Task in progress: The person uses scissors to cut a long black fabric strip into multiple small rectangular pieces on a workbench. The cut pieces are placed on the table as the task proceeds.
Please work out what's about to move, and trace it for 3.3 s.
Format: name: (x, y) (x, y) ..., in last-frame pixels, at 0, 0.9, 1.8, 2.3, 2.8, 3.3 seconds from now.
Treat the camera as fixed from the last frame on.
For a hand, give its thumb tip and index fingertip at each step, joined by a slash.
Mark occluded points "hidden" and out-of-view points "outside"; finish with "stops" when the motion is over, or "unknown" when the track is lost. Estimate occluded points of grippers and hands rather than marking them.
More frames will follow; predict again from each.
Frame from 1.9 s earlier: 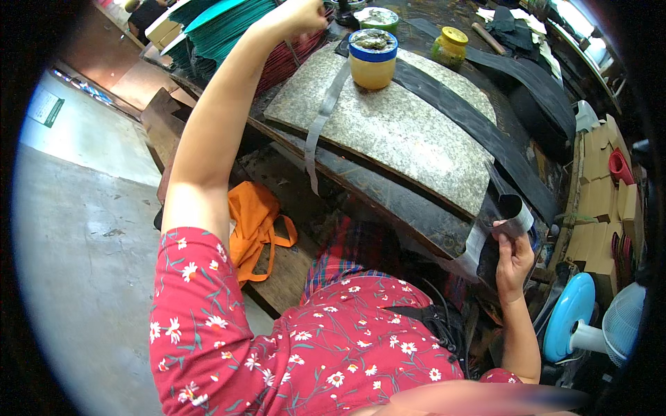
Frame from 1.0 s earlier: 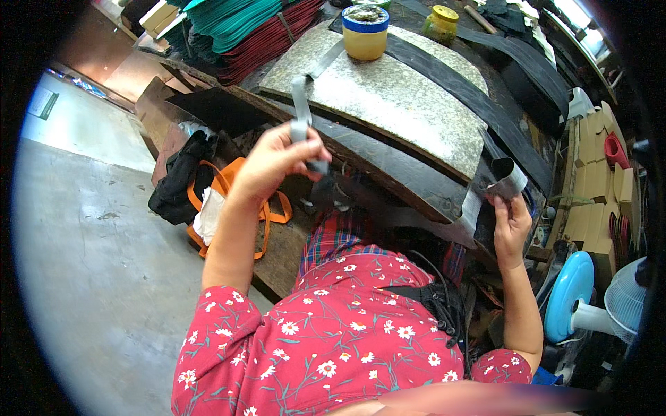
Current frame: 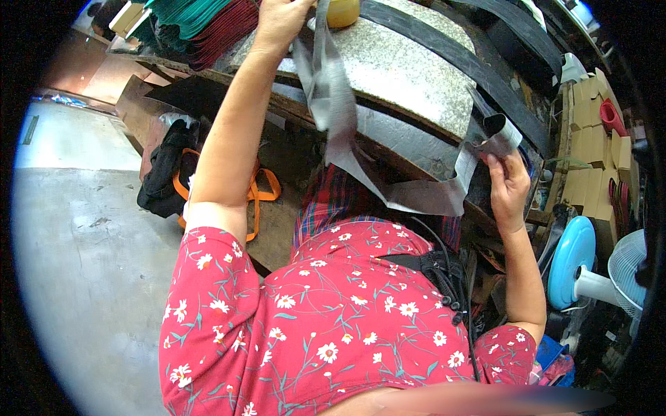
wide gray fabric offcut: (359, 161) (370, 139) (534, 216) (579, 248) (558, 306) (564, 320)
narrow gray fabric strip: (306, 62) (324, 25) (337, 22) stops
left hand: outside outside outside (282, 30)/(271, 40) (269, 32)/(265, 37) (261, 11)/(250, 2)
right hand: (489, 156)/(494, 156) (372, 64)/(379, 40) unknown

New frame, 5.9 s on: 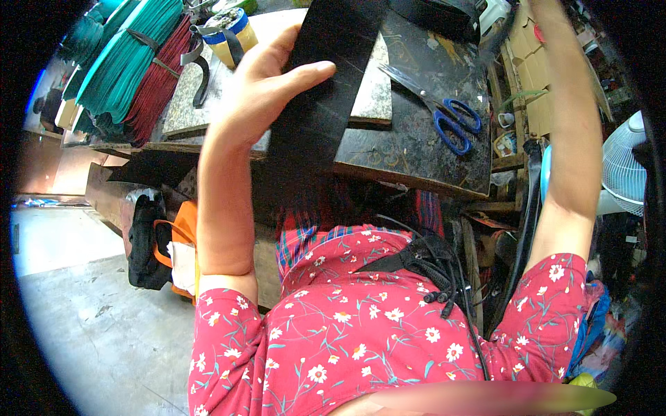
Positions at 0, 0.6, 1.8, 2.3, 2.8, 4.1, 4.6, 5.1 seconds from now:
blue-handled scissors: (437, 107) (437, 108) (408, 31) hidden hidden (401, 171) (392, 163) (386, 158)
long black fabric strip: (331, 68) (337, 70) (309, 80) (385, 91) (389, 73) (365, 88) stops
left hand: (331, 71)/(329, 32) (333, 68)/(314, 38) (287, 189)/(285, 168) (245, 161)/(263, 135) (302, 147)/(308, 133) (314, 144)/(306, 129) (322, 143)/(311, 124) (321, 141)/(319, 123)

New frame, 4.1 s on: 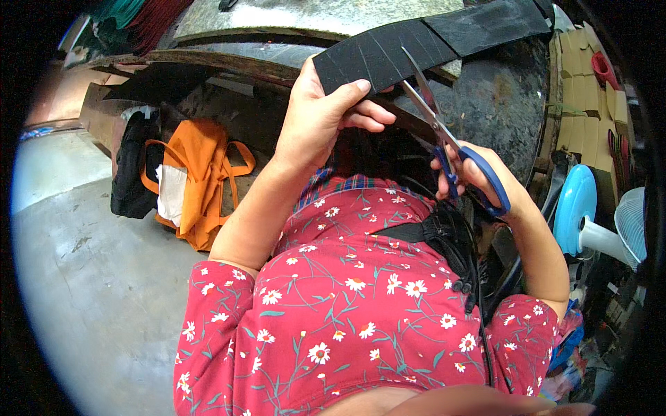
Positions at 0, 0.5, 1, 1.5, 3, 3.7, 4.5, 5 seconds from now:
blue-handled scissors: (450, 140) (445, 130) (443, 122) (444, 122) (438, 128) (463, 129) (458, 99) (459, 101)
long black fabric strip: (437, 40) (450, 42) (446, 38) (449, 40) (443, 40) (490, 25) stops
left hand: (363, 81)/(355, 61) (373, 82)/(361, 58) (374, 80)/(373, 59) (374, 78)/(371, 56) (379, 93)/(367, 64) (402, 41)/(401, 34) (407, 33)/(394, 22) (405, 34)/(395, 23)
right hand: (457, 160)/(439, 167) (448, 147)/(434, 156) (464, 146)/(434, 155) (455, 148)/(435, 151) (448, 139)/(436, 161) (464, 155)/(456, 157) (465, 123)/(445, 133) (464, 125)/(458, 144)

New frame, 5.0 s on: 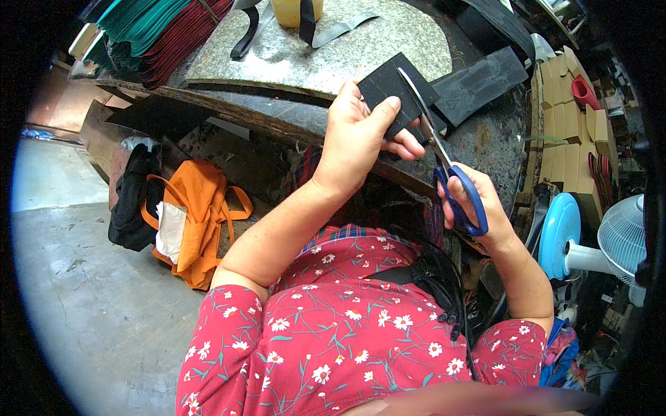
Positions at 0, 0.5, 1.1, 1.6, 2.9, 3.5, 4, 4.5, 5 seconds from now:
blue-handled scissors: (442, 156) (438, 109) (444, 142) (444, 145) (511, 136) (518, 134) (507, 127) (440, 121) hidden
long black fabric strip: (473, 87) (473, 87) (473, 87) (473, 87) (473, 87) (473, 87) (473, 87) (462, 96) (490, 109)
small black fabric piece: (395, 92) (399, 70) (391, 71) (398, 77) (410, 62) (376, 86) stops
left hand: (397, 99)/(389, 87) (403, 71)/(398, 71) (387, 72)/(371, 66) (400, 77)/(384, 70) (410, 58)/(408, 32) unknown
right hand: (446, 178)/(442, 194) (450, 112)/(437, 145) (446, 164)/(442, 177) (448, 164)/(442, 177) (505, 149)/(494, 150) (520, 146)/(495, 144) (496, 139)/(487, 139) (455, 141)/(468, 115) unknown

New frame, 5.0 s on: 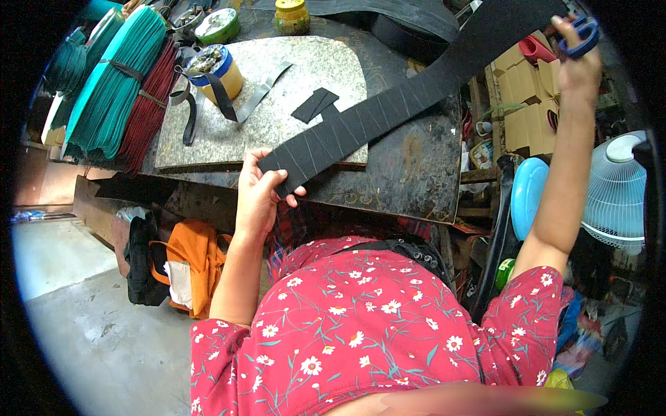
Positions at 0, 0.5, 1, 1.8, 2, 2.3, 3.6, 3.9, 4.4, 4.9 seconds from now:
blue-handled scissors: (578, 36) (433, 58) (419, 206) (406, 188) (402, 187) (401, 183) (391, 179) (397, 176) (392, 169) (372, 164)
long black fabric strip: (416, 94) (386, 115) (382, 121) (386, 127) (388, 126) (387, 125) (386, 117) (392, 96) stops
small black fabric piece: hidden hidden hidden hidden hidden hidden hidden (313, 144) (303, 135) (307, 143)
left hand: (284, 170)/(275, 153) (315, 166)/(301, 146) (324, 162)/(316, 141) (330, 162)/(317, 154) (328, 161)/(316, 154) (325, 160)/(314, 154) (330, 162)/(320, 156) (310, 148)/(301, 142) (302, 135)/(288, 128) (306, 138)/(296, 131)
right hand: (551, 17)/(558, 13) (413, 57)/(416, 44) (437, 212)/(429, 228) (413, 198)/(407, 213) (411, 195)/(403, 212) (413, 193)/(401, 211) (402, 181)/(399, 209) (405, 184)/(406, 205) (396, 181)/(395, 195) (380, 173)/(375, 194)

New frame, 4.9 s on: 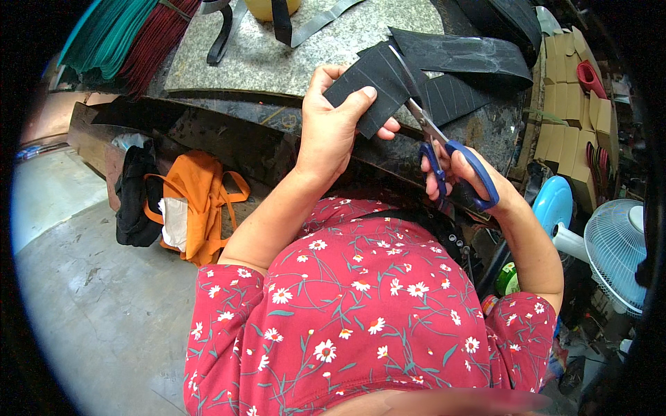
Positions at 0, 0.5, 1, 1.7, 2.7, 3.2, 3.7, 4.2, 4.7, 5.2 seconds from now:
blue-handled scissors: (437, 137) (431, 134) (428, 127) (435, 136) (432, 138) (428, 120) (436, 144) (429, 145) (429, 143) (425, 115)
small black fabric piece: (369, 94) (371, 90) (367, 82) (360, 68) (371, 84) (376, 80) (362, 72) (372, 82) (375, 79) (378, 79)
left hand: (371, 87)/(357, 75) (374, 87)/(354, 72) (373, 83)/(357, 72) (363, 74)/(346, 61) (380, 84)/(363, 69) (380, 79)/(367, 71) (366, 76)/(351, 65) (381, 81)/(365, 71) (383, 82)/(366, 73) (390, 88)/(363, 59)
right hand: (449, 154)/(427, 167) (443, 154)/(427, 167) (438, 137)/(429, 161) (451, 156)/(432, 168) (436, 159)/(435, 169) (434, 131)/(432, 155) (438, 166)/(436, 175) (432, 165)/(432, 174) (439, 164)/(433, 174) (432, 118)/(428, 147)

